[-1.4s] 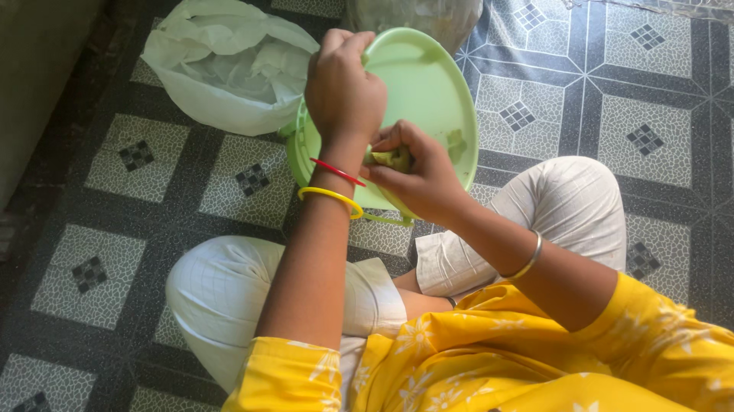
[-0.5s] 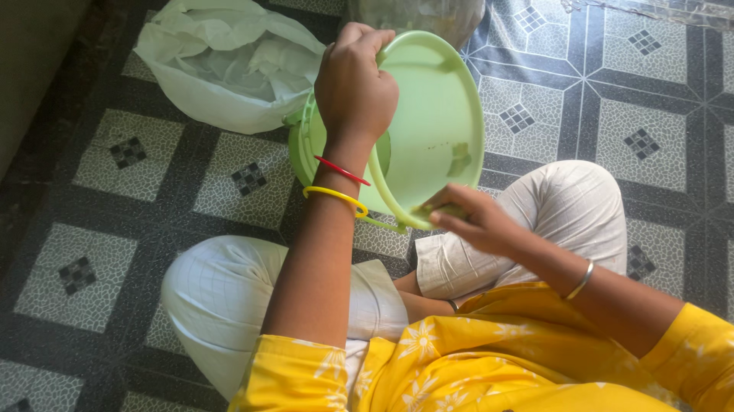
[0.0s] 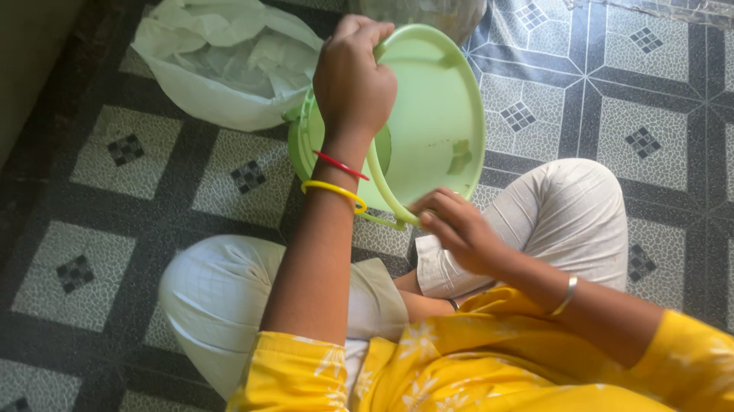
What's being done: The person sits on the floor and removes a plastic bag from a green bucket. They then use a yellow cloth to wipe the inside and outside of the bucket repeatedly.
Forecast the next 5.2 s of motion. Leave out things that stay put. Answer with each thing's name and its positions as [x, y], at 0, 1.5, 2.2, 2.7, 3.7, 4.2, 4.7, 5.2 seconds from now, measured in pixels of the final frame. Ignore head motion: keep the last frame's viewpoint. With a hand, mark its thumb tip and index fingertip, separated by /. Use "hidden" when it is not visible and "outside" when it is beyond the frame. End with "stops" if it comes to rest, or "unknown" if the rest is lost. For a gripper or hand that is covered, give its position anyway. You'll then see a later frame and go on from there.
green plastic bucket: [392, 124] [401, 124] [401, 118] [404, 115] [405, 124] [405, 121] [410, 120] [405, 106]
yellow cloth: [424, 216] [423, 218] [426, 203] [436, 199] [455, 192] [407, 199] [420, 199] [453, 205]
left hand: [371, 58]/[389, 31] [366, 99]/[356, 47] [374, 76]/[376, 29] [383, 76]/[384, 29] [386, 76]/[395, 34] [388, 72]/[394, 35] [400, 75]/[404, 27] [376, 72]/[377, 15]
right hand: [427, 217]/[416, 211] [402, 227]/[407, 209] [433, 210]/[428, 201] [416, 203]/[413, 198] [468, 207]/[463, 198] [399, 211]/[398, 172] [418, 221]/[410, 183] [439, 220]/[436, 189]

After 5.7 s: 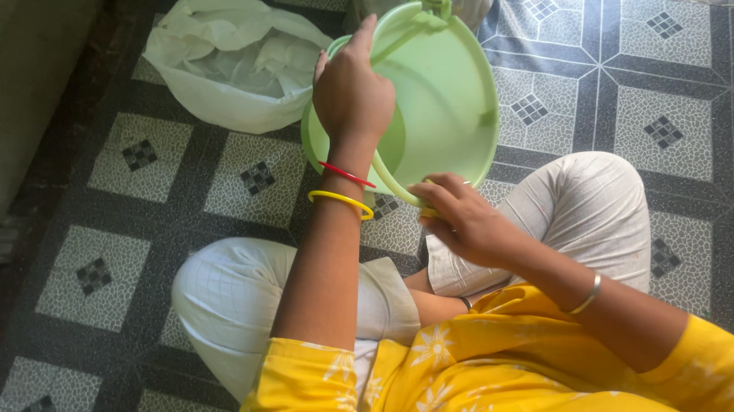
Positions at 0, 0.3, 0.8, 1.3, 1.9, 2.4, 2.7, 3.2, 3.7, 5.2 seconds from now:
green plastic bucket: [401, 105] [409, 108] [406, 112] [411, 122] [417, 123] [420, 126] [415, 128] [417, 124] [412, 121] [412, 129]
yellow cloth: [428, 208] [407, 188] [455, 216] [441, 210] [431, 211] [422, 211] [432, 208] [445, 233] hidden [474, 168]
left hand: [367, 71]/[370, 14] [388, 76]/[388, 18] [382, 80]/[387, 23] [359, 112]/[370, 53] [362, 114]/[372, 53] [380, 123]/[370, 60] [397, 95]/[399, 40] [420, 68]/[436, 32] [408, 53]/[419, 17] [396, 58]/[416, 20]
right hand: [425, 220]/[415, 186] [400, 206]/[399, 174] [453, 221]/[435, 192] [459, 225]/[430, 206] [444, 229]/[420, 203] [420, 224]/[408, 196] [417, 222]/[410, 194] [430, 227]/[411, 199] [438, 231]/[412, 204] [487, 183]/[456, 188]

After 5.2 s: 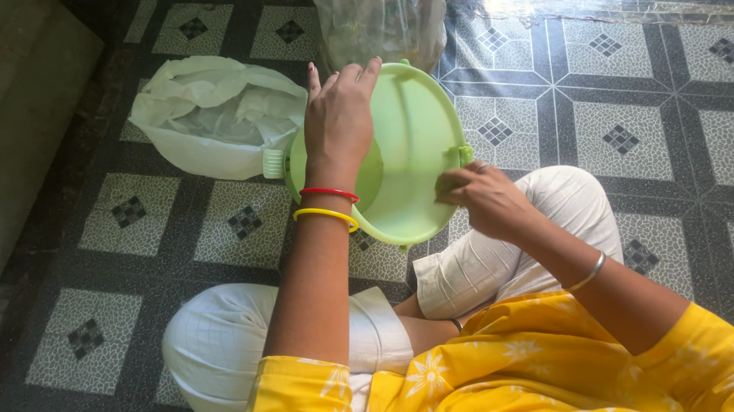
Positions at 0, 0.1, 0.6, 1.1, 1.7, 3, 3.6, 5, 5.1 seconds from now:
yellow cloth: [447, 185] [448, 183] [452, 183] [447, 195] [453, 183] [415, 244] [397, 232] hidden hidden
left hand: [359, 90]/[374, 55] [358, 90]/[374, 56] [369, 87]/[383, 56] [370, 88]/[384, 55] [381, 87]/[395, 57] [373, 86]/[389, 55] [372, 82]/[392, 53] [340, 118]/[346, 55] [345, 132]/[343, 72]
right hand: [461, 199]/[432, 207] [463, 197]/[435, 201] [466, 198]/[442, 199] [456, 211]/[427, 210] [468, 202]/[440, 203] [419, 250]/[395, 226] [391, 242]/[383, 223] [420, 238]/[399, 231] [409, 245]/[389, 233]

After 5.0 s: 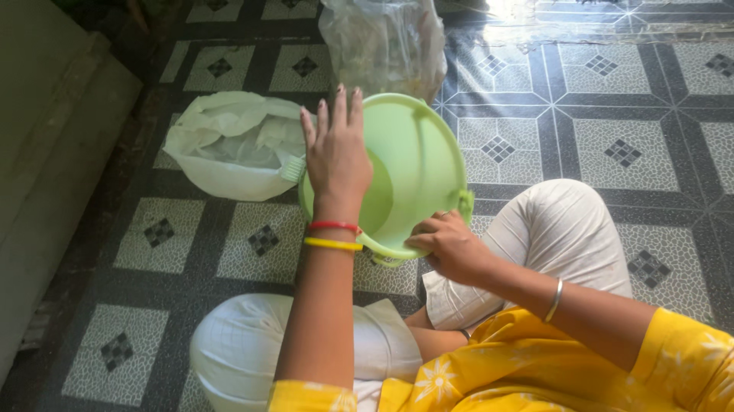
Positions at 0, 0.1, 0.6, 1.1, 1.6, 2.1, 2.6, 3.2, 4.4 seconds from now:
green plastic bucket: [385, 177] [384, 180] [374, 189] [372, 191] [389, 194] stops
yellow cloth: hidden hidden [433, 254] [446, 204] [443, 128] [412, 109] [455, 171] [440, 151] [414, 125]
left hand: [349, 142]/[353, 87] [354, 155]/[350, 102] [354, 138]/[357, 106] [353, 135]/[358, 104] [400, 134]/[408, 107] [402, 145]/[391, 75] [375, 145]/[374, 109] [368, 145]/[361, 76] [391, 161]/[378, 107]
right hand: [427, 254]/[406, 247] [416, 261]/[397, 249] [442, 254]/[418, 252] [472, 218]/[436, 225] [437, 140]/[442, 114] [409, 135]/[400, 108] [447, 165]/[453, 160] [438, 149]/[441, 147] [409, 136]/[408, 92]

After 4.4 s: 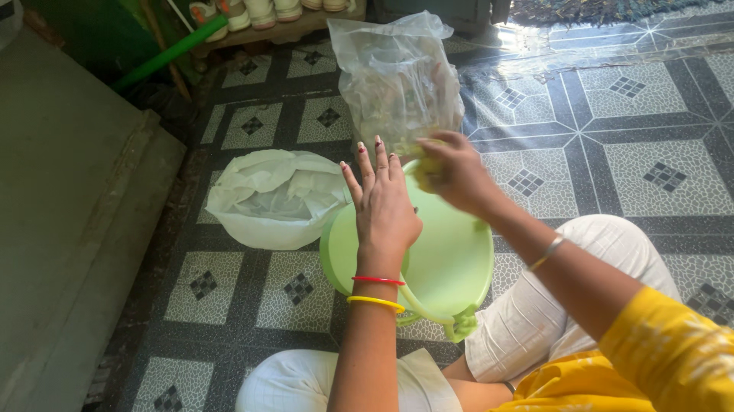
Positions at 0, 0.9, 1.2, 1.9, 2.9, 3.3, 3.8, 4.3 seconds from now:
green plastic bucket: [409, 244] [408, 246] [405, 244] [403, 248] [401, 236] [404, 242] [396, 235] [399, 247]
yellow cloth: [427, 169] [407, 169] [448, 185] [403, 176] [448, 191] [437, 184] [443, 197] [396, 171]
left hand: [406, 208]/[390, 158] [400, 199]/[396, 166] [396, 194]/[392, 162] [386, 201]/[385, 170] [376, 200]/[370, 167] [384, 199]/[388, 166] [364, 197]/[362, 159] [380, 199]/[385, 160]
right hand: [423, 181]/[418, 140] [414, 185]/[406, 158] [447, 177]/[445, 167] [409, 179]/[397, 155] [443, 183]/[441, 166] [433, 178]/[434, 154] [441, 190]/[445, 180] [400, 172]/[393, 154]

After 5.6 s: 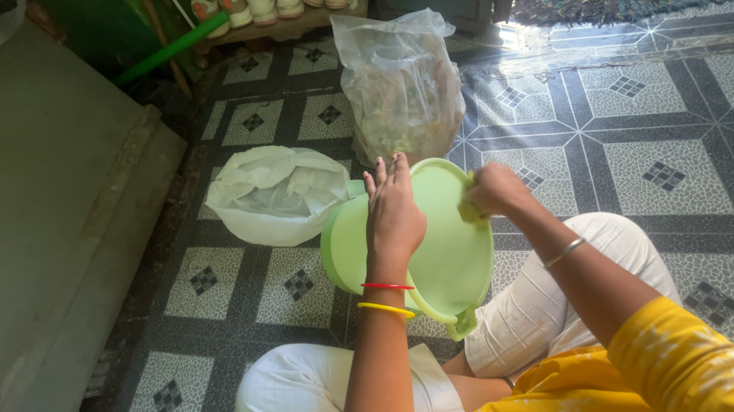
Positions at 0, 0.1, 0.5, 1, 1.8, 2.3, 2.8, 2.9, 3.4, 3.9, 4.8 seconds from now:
green plastic bucket: [411, 243] [412, 240] [414, 245] [410, 241] [412, 242] [416, 245] [412, 240] [412, 243] [411, 244] [433, 226] [437, 219]
yellow cloth: [471, 204] [480, 216] [403, 184] [471, 218] [477, 218] [412, 174] [474, 213] [456, 186] [463, 201] [505, 199] [462, 254]
left hand: [404, 198]/[399, 155] [401, 198]/[396, 159] [395, 206]/[391, 161] [388, 204]/[383, 161] [384, 211]/[385, 166] [396, 207]/[397, 165] [384, 205]/[387, 165] [389, 205]/[396, 164] [388, 206]/[392, 167] [407, 203]/[393, 169] [435, 192]/[432, 160]
right hand: [470, 199]/[475, 193] [474, 206]/[479, 199] [407, 182]/[395, 161] [465, 211]/[474, 203] [471, 210]/[479, 208] [415, 178]/[410, 155] [470, 205]/[471, 199] [450, 181]/[450, 164] [462, 191]/[464, 183] [504, 190]/[502, 174] [451, 220]/[429, 217]

